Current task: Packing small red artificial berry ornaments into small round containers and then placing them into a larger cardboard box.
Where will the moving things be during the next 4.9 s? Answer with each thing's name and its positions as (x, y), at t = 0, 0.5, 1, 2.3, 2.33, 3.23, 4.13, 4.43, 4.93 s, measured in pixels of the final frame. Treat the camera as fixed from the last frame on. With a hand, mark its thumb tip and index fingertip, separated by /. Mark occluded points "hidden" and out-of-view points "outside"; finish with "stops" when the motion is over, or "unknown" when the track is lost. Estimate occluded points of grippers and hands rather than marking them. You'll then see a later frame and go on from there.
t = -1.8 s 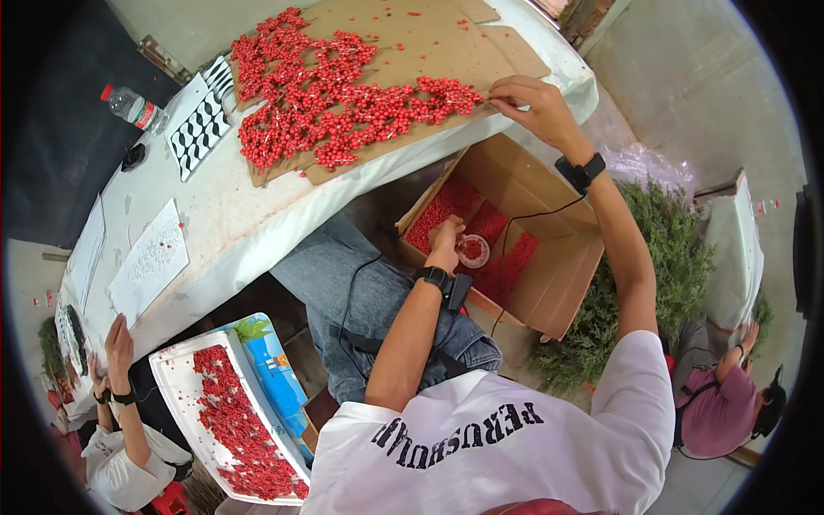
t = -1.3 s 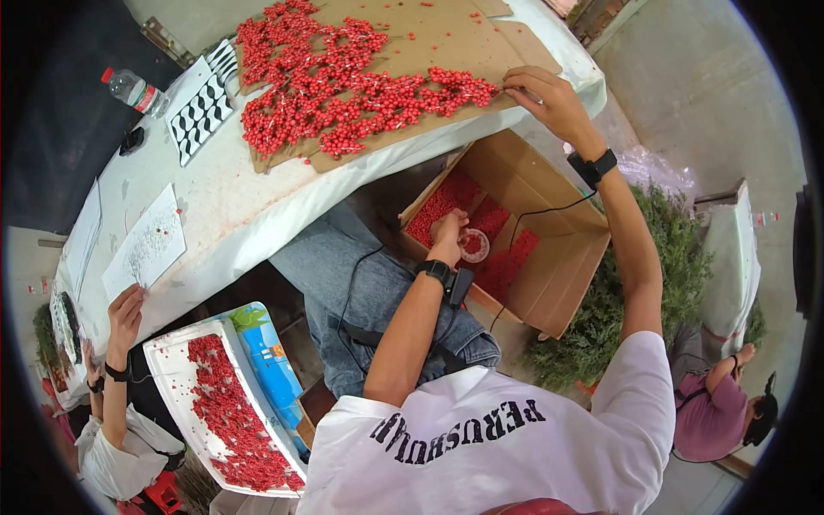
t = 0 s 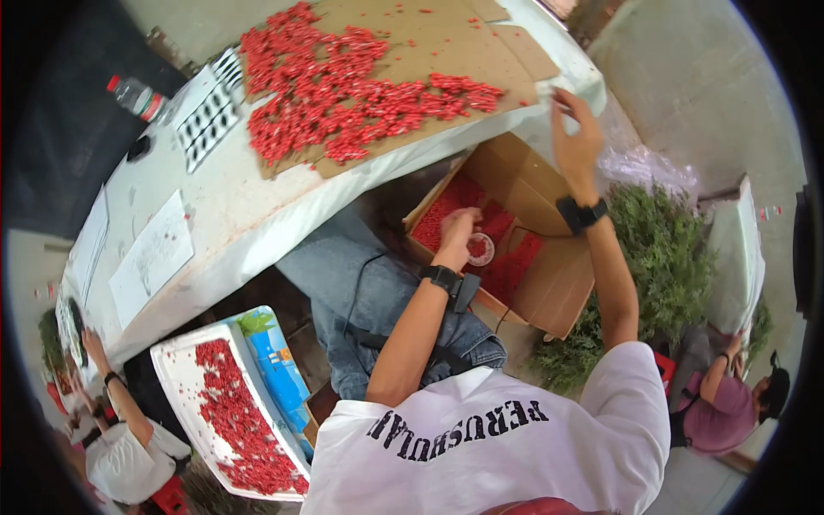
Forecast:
forked sprig for red berries: (143, 272) (143, 272) hidden (445, 211) (450, 209) (488, 199) (490, 190) stops
small round clear plastic cup: (479, 248) (481, 250) (485, 247) (473, 247) (472, 249) (530, 217) (527, 195) (526, 192) (523, 184)
left hand: (472, 211)/(479, 212) (272, 264)/(273, 264) (146, 288)/(145, 286) (423, 248)/(423, 244) (429, 245)/(429, 241) (485, 220)/(484, 218) (485, 213)/(487, 210) stops
right hand: (556, 106)/(560, 93) (503, 237)/(505, 233) (487, 248)/(494, 236) (480, 258)/(480, 237) (478, 260)/(477, 239) (535, 231)/(538, 213) (532, 211)/(549, 189) (531, 207)/(551, 186) (529, 198)/(550, 176)

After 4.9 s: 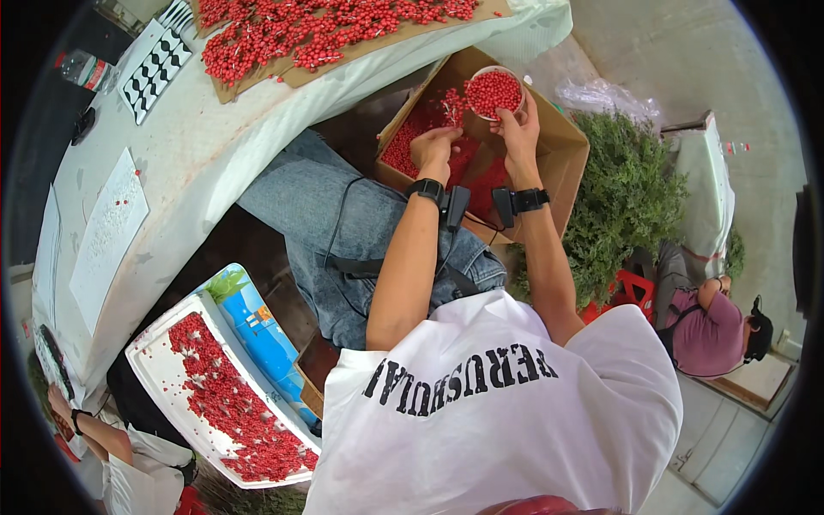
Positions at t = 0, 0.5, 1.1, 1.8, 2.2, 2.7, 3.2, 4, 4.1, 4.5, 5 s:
forked sprig for red berries: (452, 106) (454, 106) (450, 108) (440, 112) (445, 110) (448, 114) (456, 111) (469, 104) (460, 106) (432, 112) (440, 116)
small round clear plastic cup: (494, 94) (493, 92) (484, 95) (480, 95) (480, 88) (478, 86) (464, 158) (451, 173) stops
right hand: (500, 110)/(518, 89) (498, 109)/(517, 85) (489, 111)/(510, 85) (485, 114)/(508, 86) (484, 107)/(507, 77) (485, 110)/(502, 76) (464, 161)/(461, 157) (460, 156)/(459, 156) (459, 153)/(457, 151) (474, 164)/(466, 161) (424, 164)/(411, 168)

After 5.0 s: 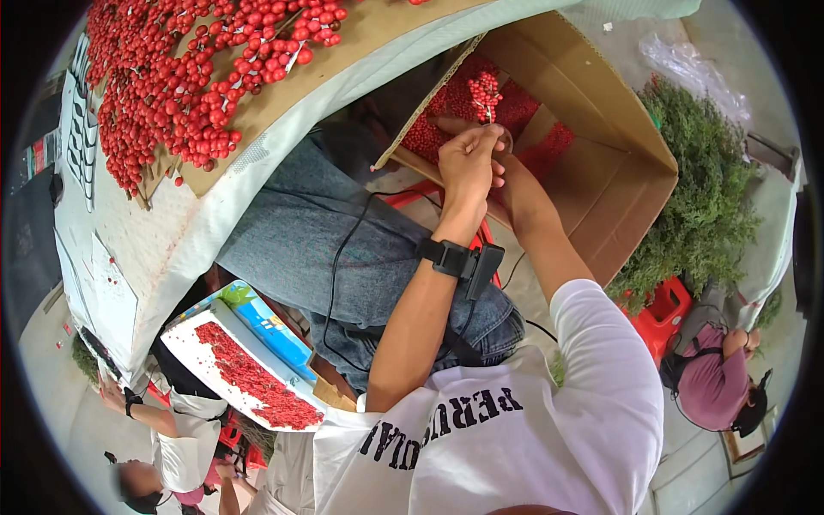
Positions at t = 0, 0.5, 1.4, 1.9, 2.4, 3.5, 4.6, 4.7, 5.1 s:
forked sprig for red berries: (484, 95) (469, 98) (478, 100) (478, 98) (483, 95) (486, 92) (665, 45) outside outside
handful of loose red berries: hidden (503, 104) (522, 70) (520, 65) (511, 64) hidden hidden hidden hidden
left hand: (496, 130)/(503, 134) (487, 127)/(488, 129) (483, 128)/(495, 132) (483, 126)/(495, 131) (486, 128)/(495, 131) (499, 124)/(505, 125) (519, 137)/(527, 140) (512, 135)/(520, 137) (502, 125)/(509, 127)
right hand: (462, 136)/(446, 137) (505, 90)/(489, 93) (537, 42)/(520, 42) (537, 36)/(518, 36) (540, 37)/(516, 35) (516, 149)/(522, 137) (677, 121)/(670, 104) (671, 32)/(658, 18) unknown

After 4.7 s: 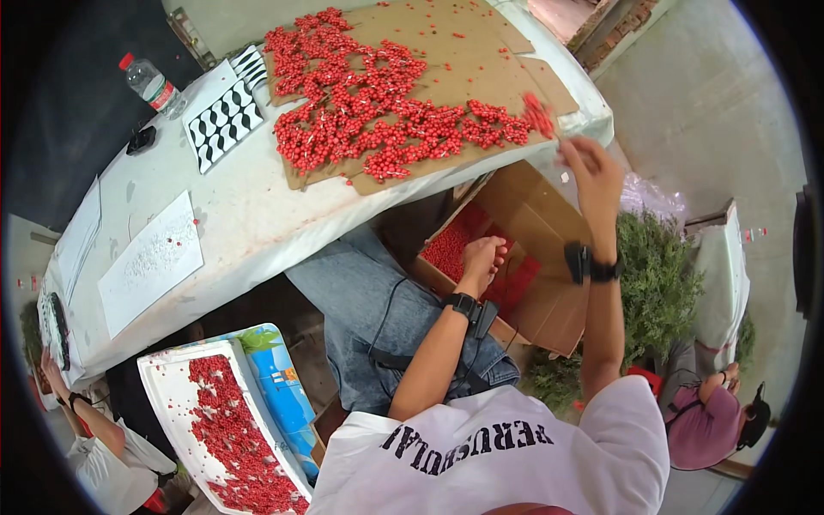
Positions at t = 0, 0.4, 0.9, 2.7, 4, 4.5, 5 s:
forked sprig for red berries: (538, 117) (453, 79) (444, 90) hidden hidden hidden hidden
forked sprig for red berries: hidden hidden hidden hidden hidden (135, 288) (206, 276)
left hand: (500, 241)/(505, 243) (494, 235)/(498, 237) (495, 237)/(498, 238) (328, 372)/(336, 382) (421, 294)/(427, 317) (154, 327)/(149, 327) (127, 323)/(122, 318)
right hand: (568, 148)/(566, 145) (494, 77)/(494, 73) (484, 85)/(484, 81) (491, 257)/(494, 245) (479, 276)/(469, 264) (485, 273)/(481, 267) (493, 250)/(499, 231)

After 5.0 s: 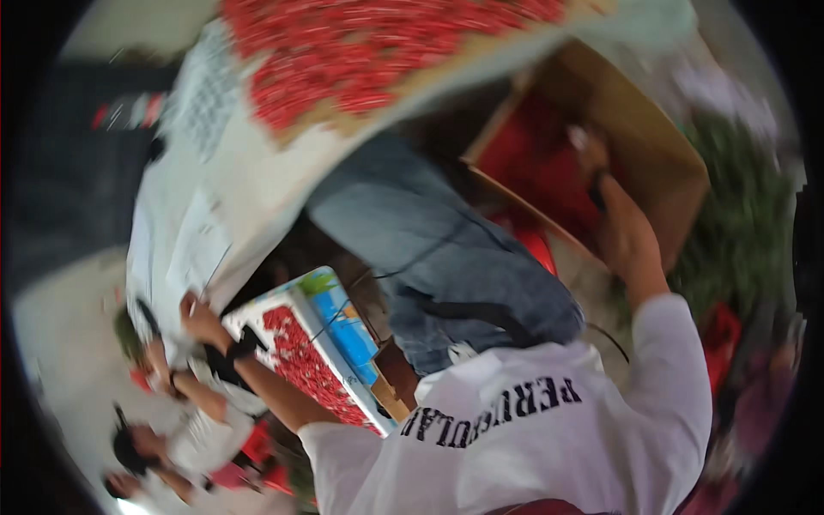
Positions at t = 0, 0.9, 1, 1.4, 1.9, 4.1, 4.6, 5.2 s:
forked sprig for red berries: (234, 259) (436, 185) (465, 181) (521, 169) (546, 127) (519, 134) (538, 120) (539, 124)
small round clear plastic cup: (578, 139) (518, 132) (513, 141) (510, 160) (605, 118) (559, 166) (588, 109) (581, 109)
left hand: (196, 305)/(191, 302) (429, 235)/(437, 228) (457, 230)/(465, 223) (516, 212)/(525, 209) (550, 152)/(554, 154) (533, 154)/(533, 150) (544, 153)/(544, 149) (541, 153)/(544, 150)
right hand: (574, 150)/(578, 127) (526, 150)/(530, 119) (520, 157)/(522, 125) (521, 164)/(515, 144) (616, 140)/(625, 113) (572, 172)/(565, 156) (603, 128)/(604, 89) (595, 124)/(602, 80)

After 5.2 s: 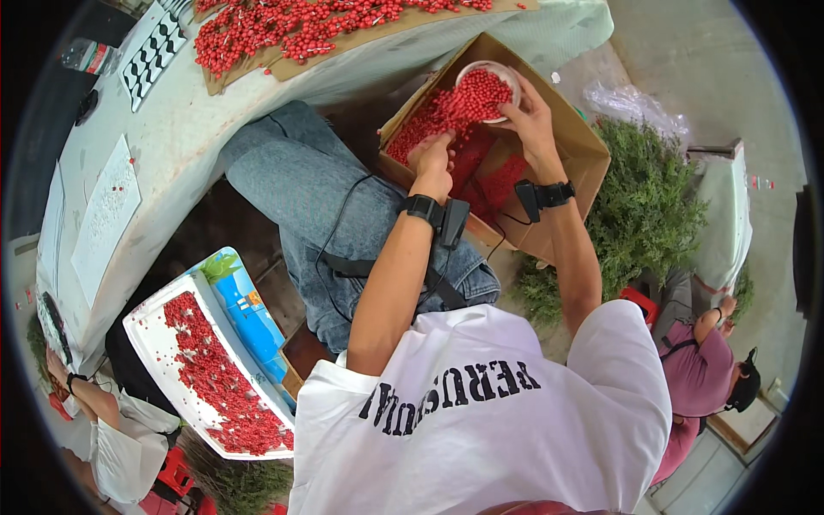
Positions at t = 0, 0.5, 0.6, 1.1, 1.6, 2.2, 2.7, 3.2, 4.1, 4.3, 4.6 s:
forked sprig for red berries: (447, 111) (445, 116) (441, 115) (440, 124) (433, 121) (436, 114) (445, 116) (439, 122) (413, 132) (437, 119) (442, 116)
small round clear plastic cup: (488, 93) (482, 88) (489, 85) (481, 135) (440, 185) (489, 129) (494, 91) (474, 86) (430, 145) (486, 117) (489, 100)
left hand: (447, 135)/(450, 132) (449, 138)/(446, 136) (447, 137)/(445, 136) (441, 144)/(437, 142) (432, 141)/(433, 142) (435, 135)/(441, 136) (439, 134)/(443, 135) (440, 142)/(443, 141) (427, 146)/(427, 145) (434, 140)/(434, 141) (437, 136)/(436, 136)
right hand: (500, 104)/(510, 70) (495, 101)/(507, 67) (499, 99)/(513, 69) (486, 141)/(485, 126) (455, 179)/(451, 177) (502, 137)/(508, 117) (499, 105)/(516, 78) (484, 93)/(500, 78) (441, 152)/(434, 140) (486, 129)/(485, 117) (497, 115)/(509, 95)

